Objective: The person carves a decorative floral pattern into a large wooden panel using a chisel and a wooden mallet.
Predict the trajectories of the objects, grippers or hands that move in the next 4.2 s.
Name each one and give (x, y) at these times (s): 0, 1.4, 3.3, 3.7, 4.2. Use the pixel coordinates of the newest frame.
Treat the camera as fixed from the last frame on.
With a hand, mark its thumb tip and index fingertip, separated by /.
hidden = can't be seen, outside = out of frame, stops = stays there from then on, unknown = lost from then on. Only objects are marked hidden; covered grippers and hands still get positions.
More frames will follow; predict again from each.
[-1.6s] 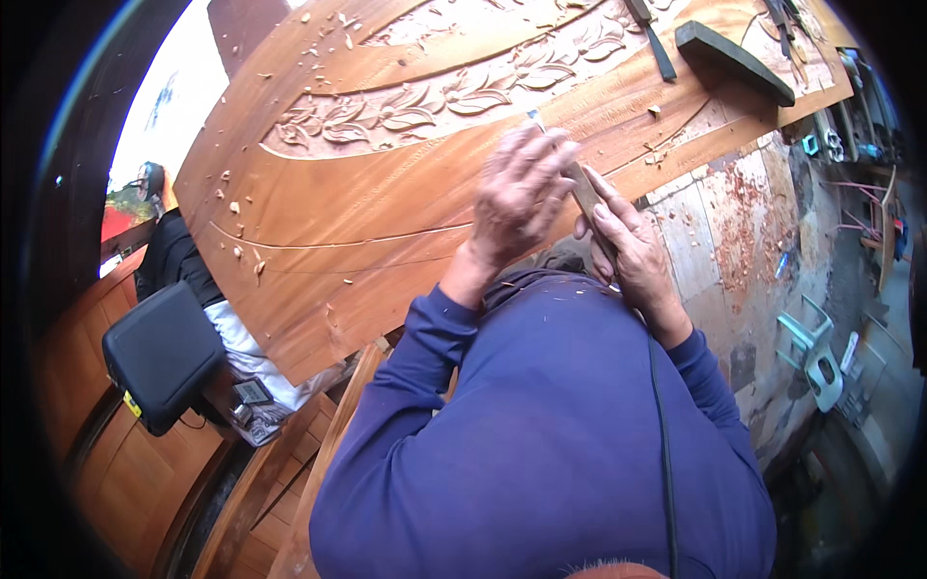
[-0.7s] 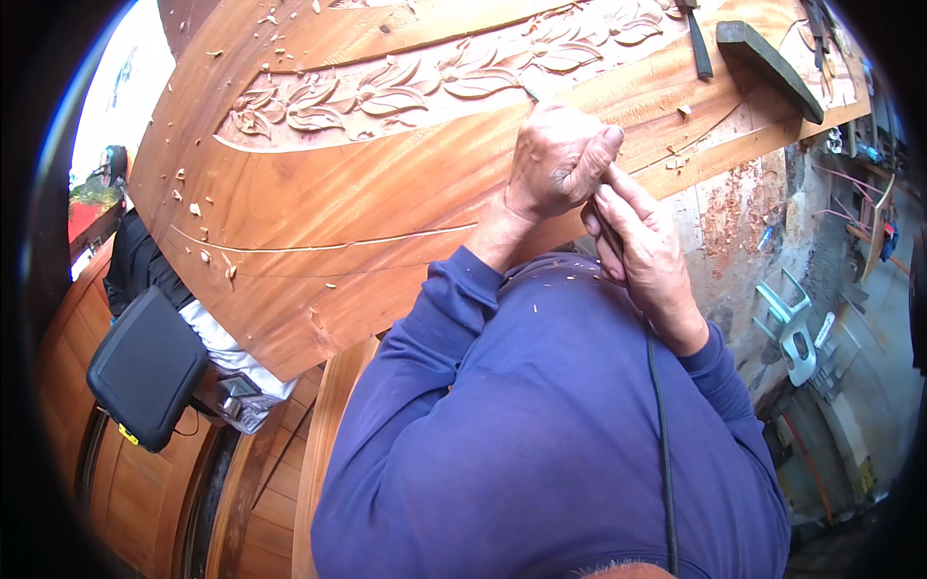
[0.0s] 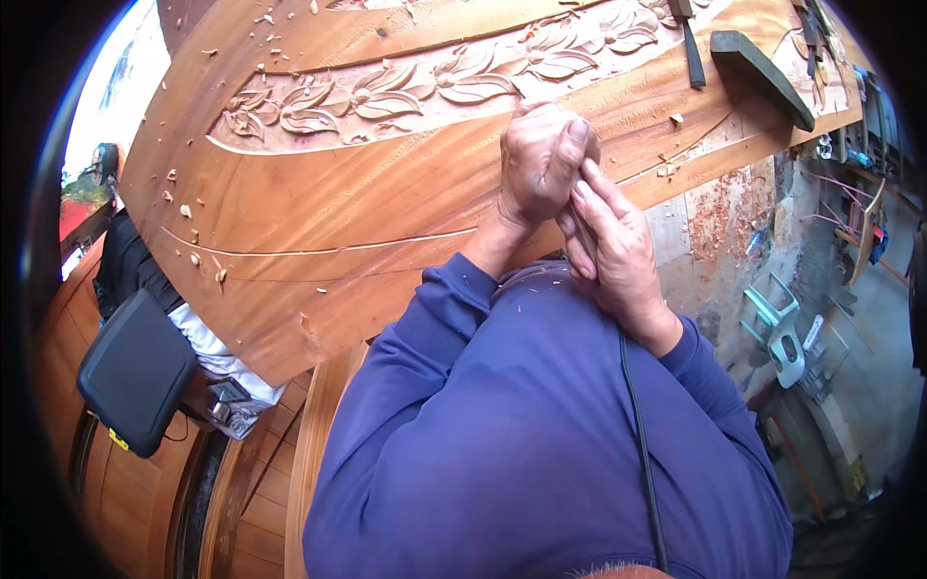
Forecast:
carving chisel with brown wooden handle: (565, 188) (587, 140) (580, 193) (590, 185) (588, 186)
left hand: (577, 124)/(587, 153) (558, 157)/(558, 99) (630, 157)/(595, 172) (627, 136)/(602, 164) (621, 139)/(594, 162)
right hand: (583, 189)/(567, 161) (618, 160)/(596, 121) (594, 203)/(577, 172) (600, 197)/(591, 166) (600, 194)/(589, 160)

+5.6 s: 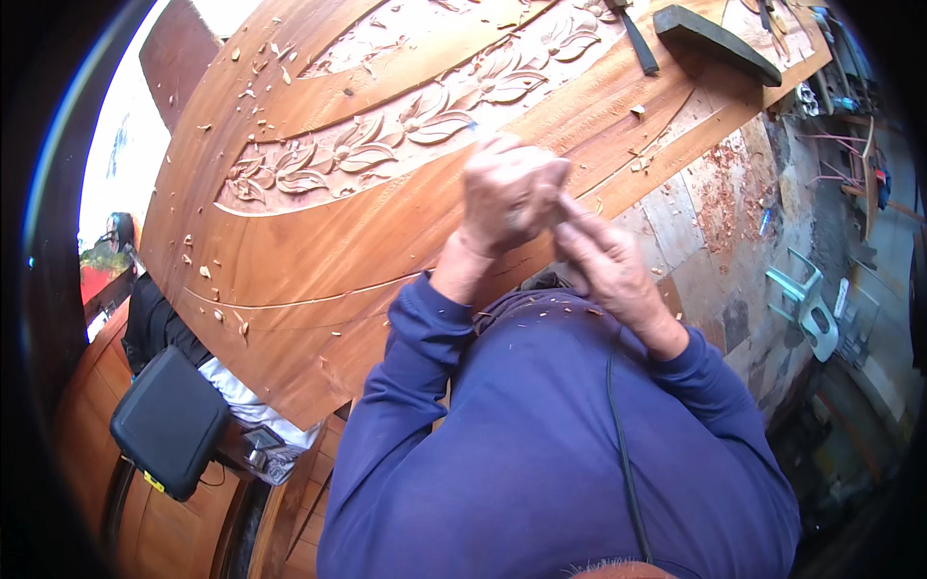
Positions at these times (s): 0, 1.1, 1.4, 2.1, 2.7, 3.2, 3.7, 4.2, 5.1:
carving chisel with brown wooden handle: (543, 198) (565, 163) (576, 121) (567, 158) (563, 150) (557, 150) (616, 54) (555, 171) (547, 165)
left hand: (567, 175)/(556, 180) (578, 118)/(565, 151) (573, 100)/(570, 99) (537, 167)/(539, 127) (532, 160)/(533, 127) (530, 163)/(527, 126) (535, 155)/(526, 112) (536, 178)/(530, 138) (543, 177)/(518, 129)
right hand: (564, 235)/(550, 197) (588, 175)/(563, 150) (595, 127)/(564, 106) (602, 173)/(575, 147) (601, 164)/(572, 141) (595, 164)/(563, 144) (649, 92)/(626, 48) (589, 190)/(562, 160) (578, 182)/(552, 154)

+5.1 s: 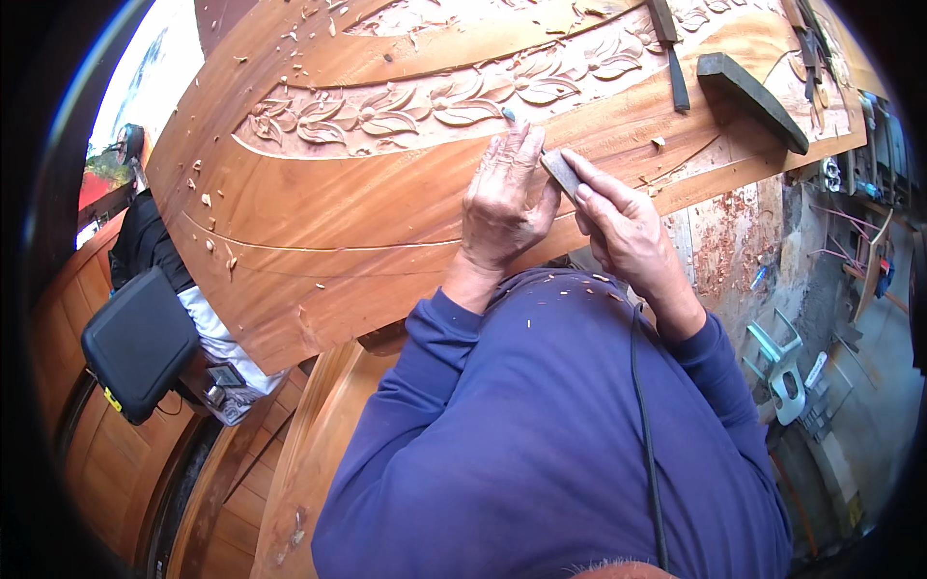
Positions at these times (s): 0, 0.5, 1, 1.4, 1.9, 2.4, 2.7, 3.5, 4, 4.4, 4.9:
carving chisel with brown wooden handle: (559, 171) (553, 165) (528, 186) (566, 164) (550, 154) (598, 194) (595, 192) (611, 193) (608, 183) (616, 188) (615, 184)
left hand: (552, 181)/(540, 131) (546, 175)/(535, 129) (524, 189)/(511, 147) (552, 174)/(556, 128) (546, 168)/(530, 117) (570, 172)/(585, 139) (631, 162)/(603, 177) (642, 163)/(619, 178) (640, 144)/(614, 164) (648, 165)/(627, 171) (635, 137)/(619, 160)
right hand: (585, 194)/(567, 162) (573, 187)/(557, 154) (547, 227)/(530, 172) (589, 185)/(569, 152) (573, 181)/(561, 132) (614, 220)/(608, 182) (609, 204)/(593, 179) (617, 211)/(605, 184) (617, 194)/(607, 165) (621, 205)/(615, 178) (632, 192)/(618, 169)

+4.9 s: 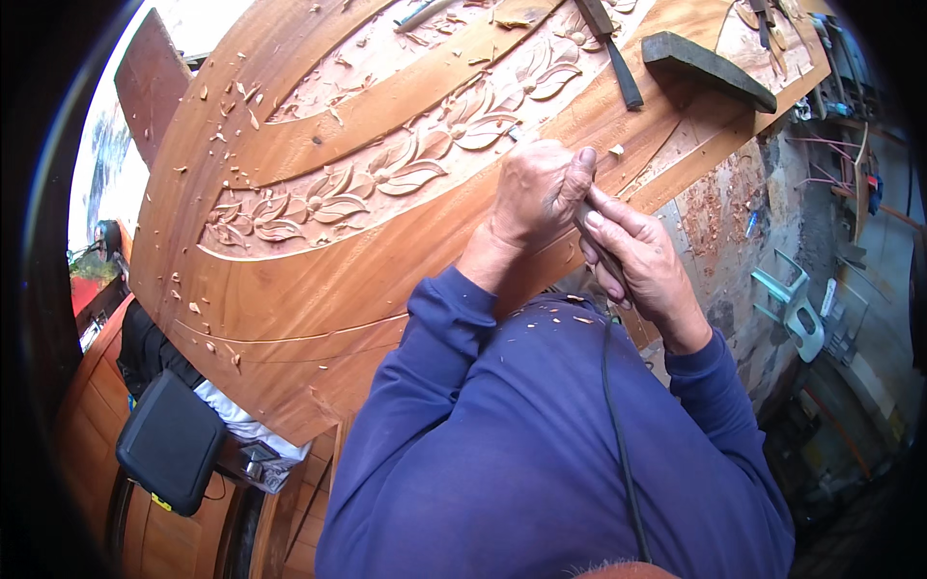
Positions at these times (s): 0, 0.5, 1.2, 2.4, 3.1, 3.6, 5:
carving chisel with brown wooden handle: (578, 211) (574, 224) (565, 218) (579, 193) (686, 100) (637, 134) (527, 196)
left hand: (587, 156)/(577, 181) (592, 181)/(571, 199) (576, 175)/(566, 193) (556, 200)/(537, 148) (366, 229)/(319, 218) (533, 161)/(524, 126) (524, 212)/(513, 186)
right hand: (595, 220)/(578, 192) (590, 234)/(571, 207) (580, 241)/(562, 207) (624, 214)/(594, 164) (674, 136)/(691, 95) (643, 172)/(646, 129) unknown

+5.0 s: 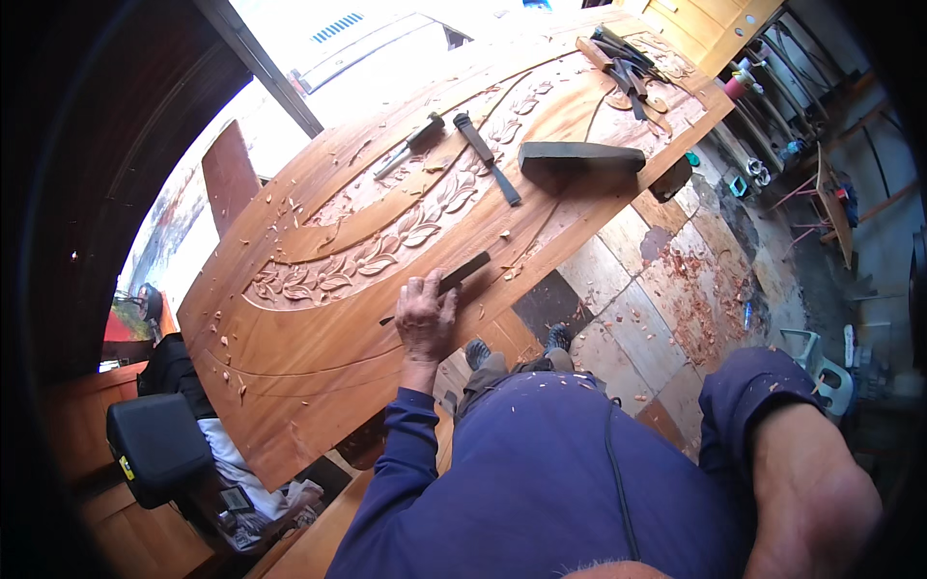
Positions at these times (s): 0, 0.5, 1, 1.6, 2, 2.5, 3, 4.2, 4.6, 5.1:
carving chisel with brown wooden handle: (452, 279) (421, 269) (402, 259) (436, 269) (402, 265) (404, 274) (399, 281) (542, 132) stops
dark wooden mallet block: (582, 156) (582, 156) (582, 156) (582, 156) (582, 156) (564, 167) (590, 183) (730, 221) (736, 210) (746, 203)
left hand: (453, 293)/(440, 272) (423, 282)/(407, 274) (408, 270)/(391, 266) (442, 271)/(423, 255) (413, 273)/(390, 266) (412, 283)/(389, 275) (409, 283)/(387, 276) (547, 132)/(532, 116) (592, 104)/(580, 91) (616, 80)/(599, 78)

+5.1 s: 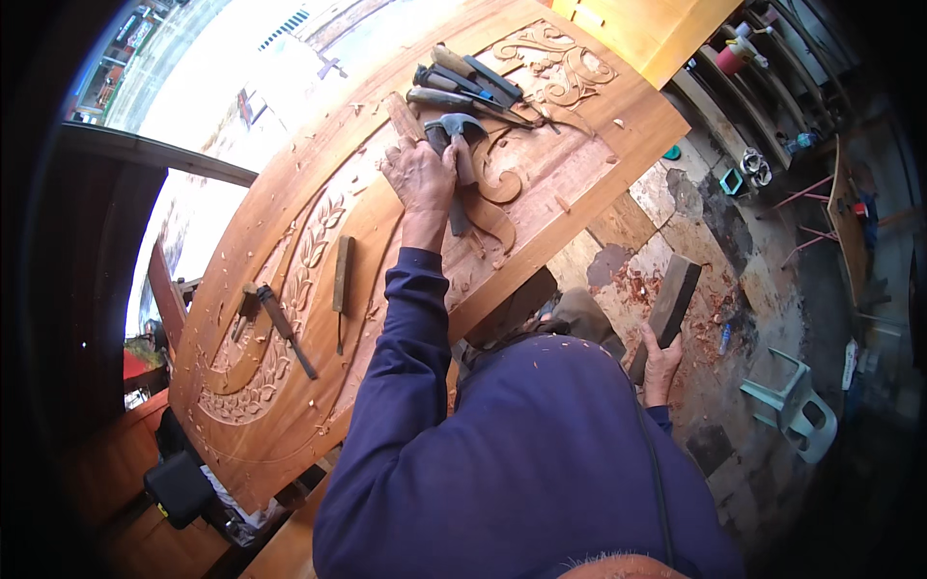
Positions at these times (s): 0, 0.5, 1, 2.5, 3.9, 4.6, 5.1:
dark wooden mallet block: (666, 314) (678, 233) (629, 108) (622, 113) stops
wide flat chisel with dark handle: (446, 166) (399, 200) (365, 186) (365, 195) stops
claw hammer with short wooden handle: (462, 146) (462, 146) (462, 146) (457, 151) hidden (465, 206) (465, 206)
pair of gouges with worn handles: (456, 103) (456, 103) (456, 103) (456, 103) (416, 99) (287, 280) (293, 293)
left hand: (452, 150)/(426, 153) (396, 185)/(384, 192) (366, 163)/(341, 172) (479, 158)/(455, 153) (411, 78)/(367, 89) (296, 266)/(264, 253) (344, 274)/(329, 266)
right hand: (647, 326)/(658, 320) (663, 250)/(667, 242) (641, 147)/(652, 98) (634, 155)/(639, 103) (636, 151)/(639, 102) stops

